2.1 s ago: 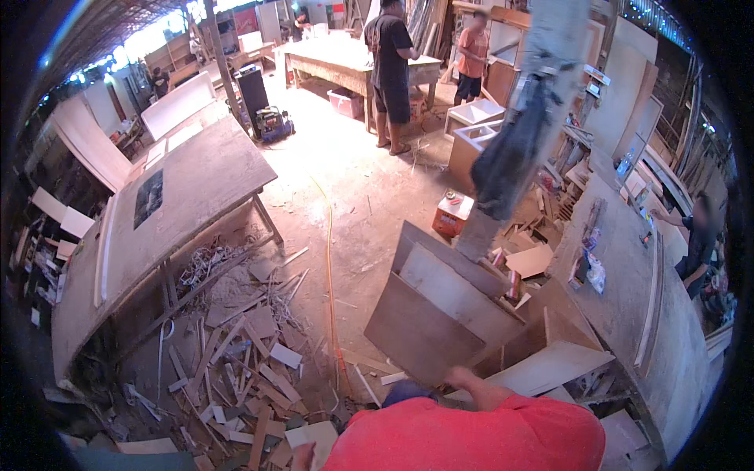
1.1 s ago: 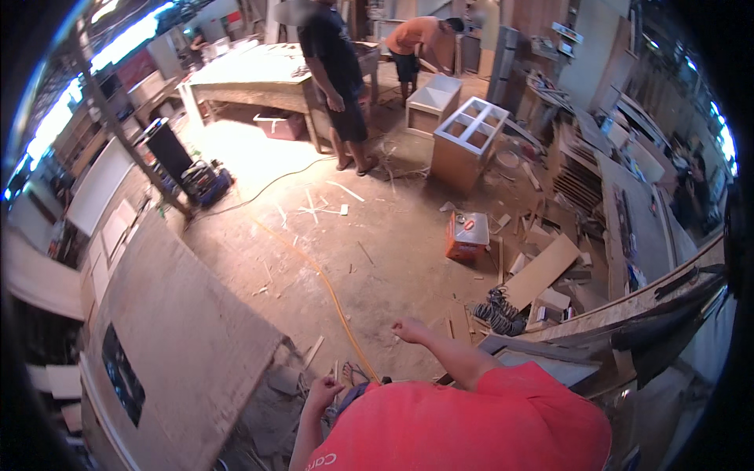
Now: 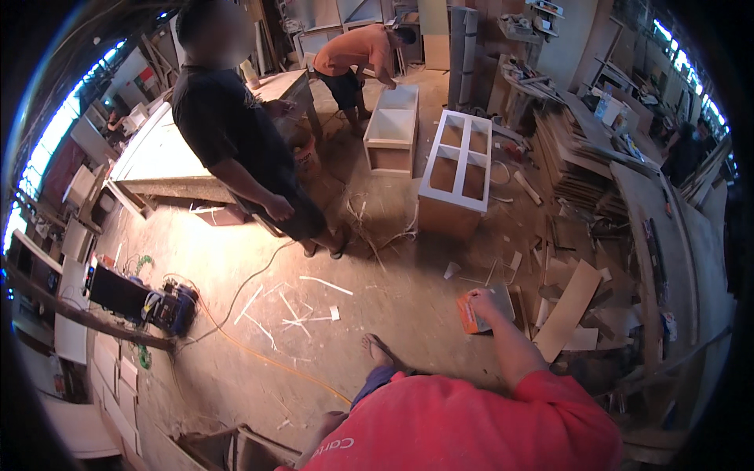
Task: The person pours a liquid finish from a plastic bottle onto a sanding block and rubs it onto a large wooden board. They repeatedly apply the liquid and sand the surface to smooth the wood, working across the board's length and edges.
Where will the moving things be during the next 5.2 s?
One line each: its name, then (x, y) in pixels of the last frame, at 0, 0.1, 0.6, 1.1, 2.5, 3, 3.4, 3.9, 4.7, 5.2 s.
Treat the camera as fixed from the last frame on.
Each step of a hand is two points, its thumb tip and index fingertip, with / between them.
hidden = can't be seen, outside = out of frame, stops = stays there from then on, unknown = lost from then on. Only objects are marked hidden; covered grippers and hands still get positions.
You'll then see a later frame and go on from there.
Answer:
left hand: (352, 412)/(349, 413) (344, 380)/(342, 381) (299, 307)/(300, 311) (347, 317)/(351, 323) (474, 454)/(473, 439) outside outside (590, 470)/(587, 466) (650, 441)/(648, 440) (683, 408)/(681, 406)
right hand: (470, 299)/(470, 299) (468, 306)/(468, 306) (459, 295)/(459, 299) (407, 187)/(407, 188) outside outside outside unknown

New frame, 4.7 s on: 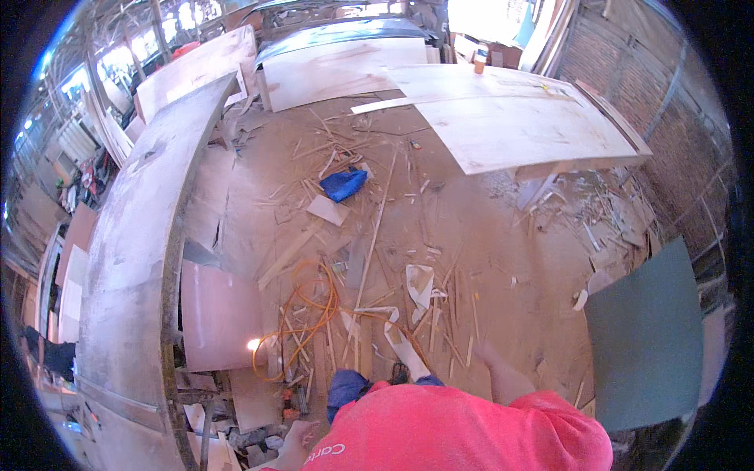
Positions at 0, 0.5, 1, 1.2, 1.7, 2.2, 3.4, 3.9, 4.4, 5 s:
plastic bottle of amber liquid: (479, 60) (479, 60) (479, 60) (479, 60) (479, 60) (479, 60) (479, 60) (468, 72) (446, 50) hidden
flat brown sanding block (spreader): hidden hidden (472, 63) (472, 63) (472, 63) (472, 63) (472, 63) (481, 68) (448, 50) (381, 43)
left hand: (310, 422)/(309, 426) (257, 306)/(254, 311) (248, 196)/(247, 200) (262, 195)/(259, 199) (250, 134)/(248, 136) (283, 102)/(282, 105) (366, 79)/(364, 80) (398, 82)/(397, 84) (436, 67)/(446, 72) (380, 57)/(381, 61)
right hand: (463, 350)/(465, 350) (384, 231)/(387, 233) (409, 158)/(413, 163) (382, 96)/(385, 98) (351, 95)/(351, 97) (379, 87)/(380, 89) (442, 80)/(446, 83) (478, 81)/(483, 85) (446, 65)/(447, 66) (384, 53)/(379, 53)

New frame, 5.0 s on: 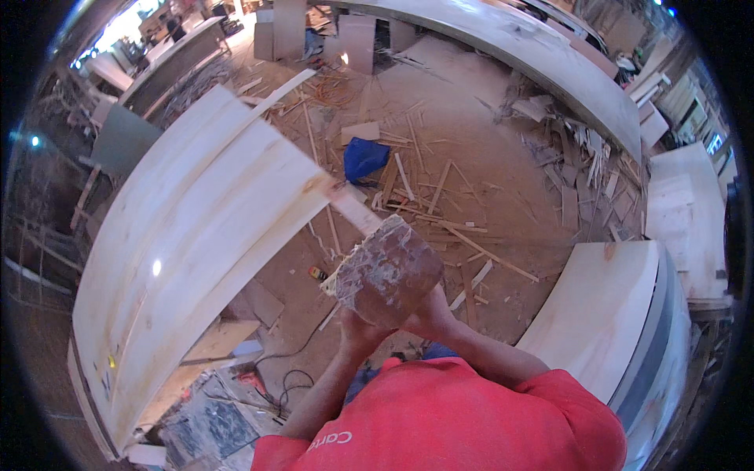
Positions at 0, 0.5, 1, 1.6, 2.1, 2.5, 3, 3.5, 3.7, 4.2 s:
plastic bottle of amber liquid: hidden hidden hidden (357, 39) (299, 36) (253, 42) (208, 63) (160, 100) (139, 121) (111, 159)
flat brown sanding block (spreader): (384, 272) (465, 146) (419, 47) (335, 9) (281, 14) (231, 26) (189, 50) (143, 89) (123, 110) (95, 148)
left hand: (401, 320)/(376, 286) (471, 215)/(464, 201) (426, 84)/(413, 79) (360, 33)/(346, 35) (301, 27)/(289, 36) (253, 36)/(244, 42) (205, 59)/(199, 66) (159, 93)/(154, 103) (140, 114)/(134, 123) (113, 150)/(108, 160)
right hand: (384, 319)/(389, 284) (459, 195)/(476, 165) (537, 188)/(540, 191) (473, 66)/(474, 67) (362, 34)/(363, 36) (319, 44)/(321, 46) (232, 46)/(233, 47) (212, 83)/(214, 84) (196, 95)/(197, 95) (103, 135)/(95, 140)

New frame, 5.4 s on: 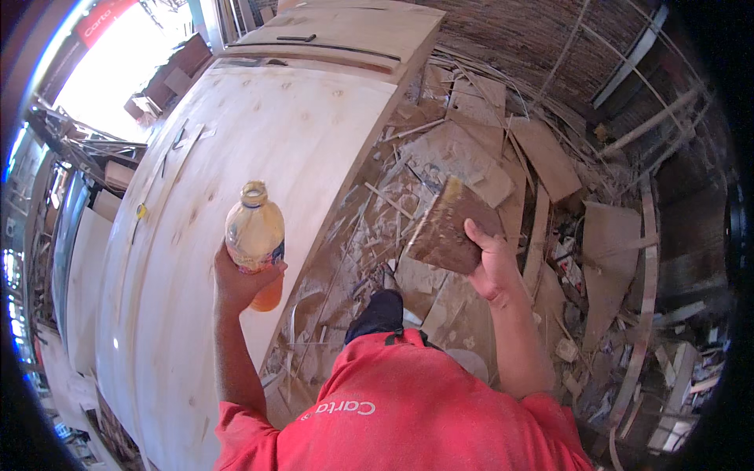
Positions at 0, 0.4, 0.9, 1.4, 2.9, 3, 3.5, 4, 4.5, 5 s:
plastic bottle of amber liquid: (257, 247) (293, 111) (279, 55) (280, 37) (273, 80) (278, 80) (268, 94) (265, 110) stops
flat brown sanding block (spreader): (452, 227) (400, 138) (351, 74) (342, 64) (336, 77) (338, 70) (345, 61) (281, 80) (283, 84) (311, 81)
left hand: (282, 265)/(256, 232) (285, 145)/(280, 115) (274, 81)/(273, 62) (268, 60)/(270, 46) (270, 109)/(258, 91) (278, 109)/(264, 92) (278, 107)/(262, 115) (278, 121)/(263, 132) (337, 138)/(305, 150) (370, 161)/(374, 171)
right hand: (472, 219)/(463, 208) (414, 119)/(405, 121) (356, 61)/(347, 70) (341, 53)/(332, 64) (337, 61)/(326, 75) (337, 56)/(325, 68) (340, 54)/(335, 63) (288, 72)/(283, 78) (288, 73)/(283, 82) (319, 73)/(314, 80)

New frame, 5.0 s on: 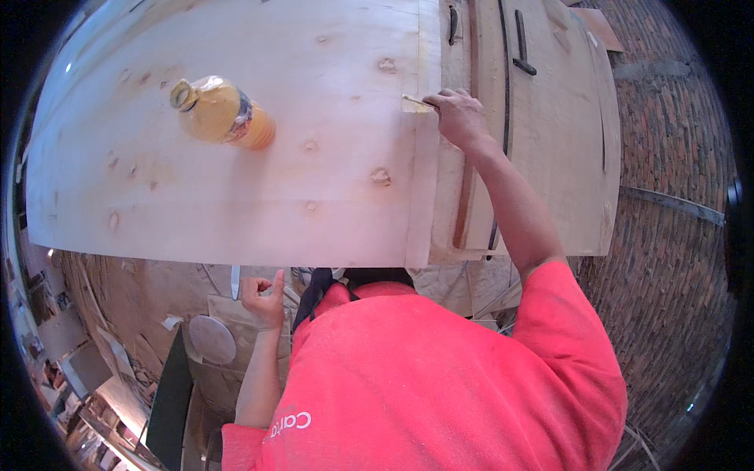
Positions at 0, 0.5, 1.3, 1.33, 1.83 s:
flat brown sanding block (spreader): (419, 102) (415, 99) (408, 190) (408, 187) (405, 213)
left hand: (281, 274)/(267, 286) (295, 270)/(301, 277) (302, 262)/(307, 266) stops
right hand: (440, 111)/(426, 104) (436, 104)/(424, 99) (425, 198)/(413, 190) (427, 194)/(416, 186) (425, 224)/(418, 221)

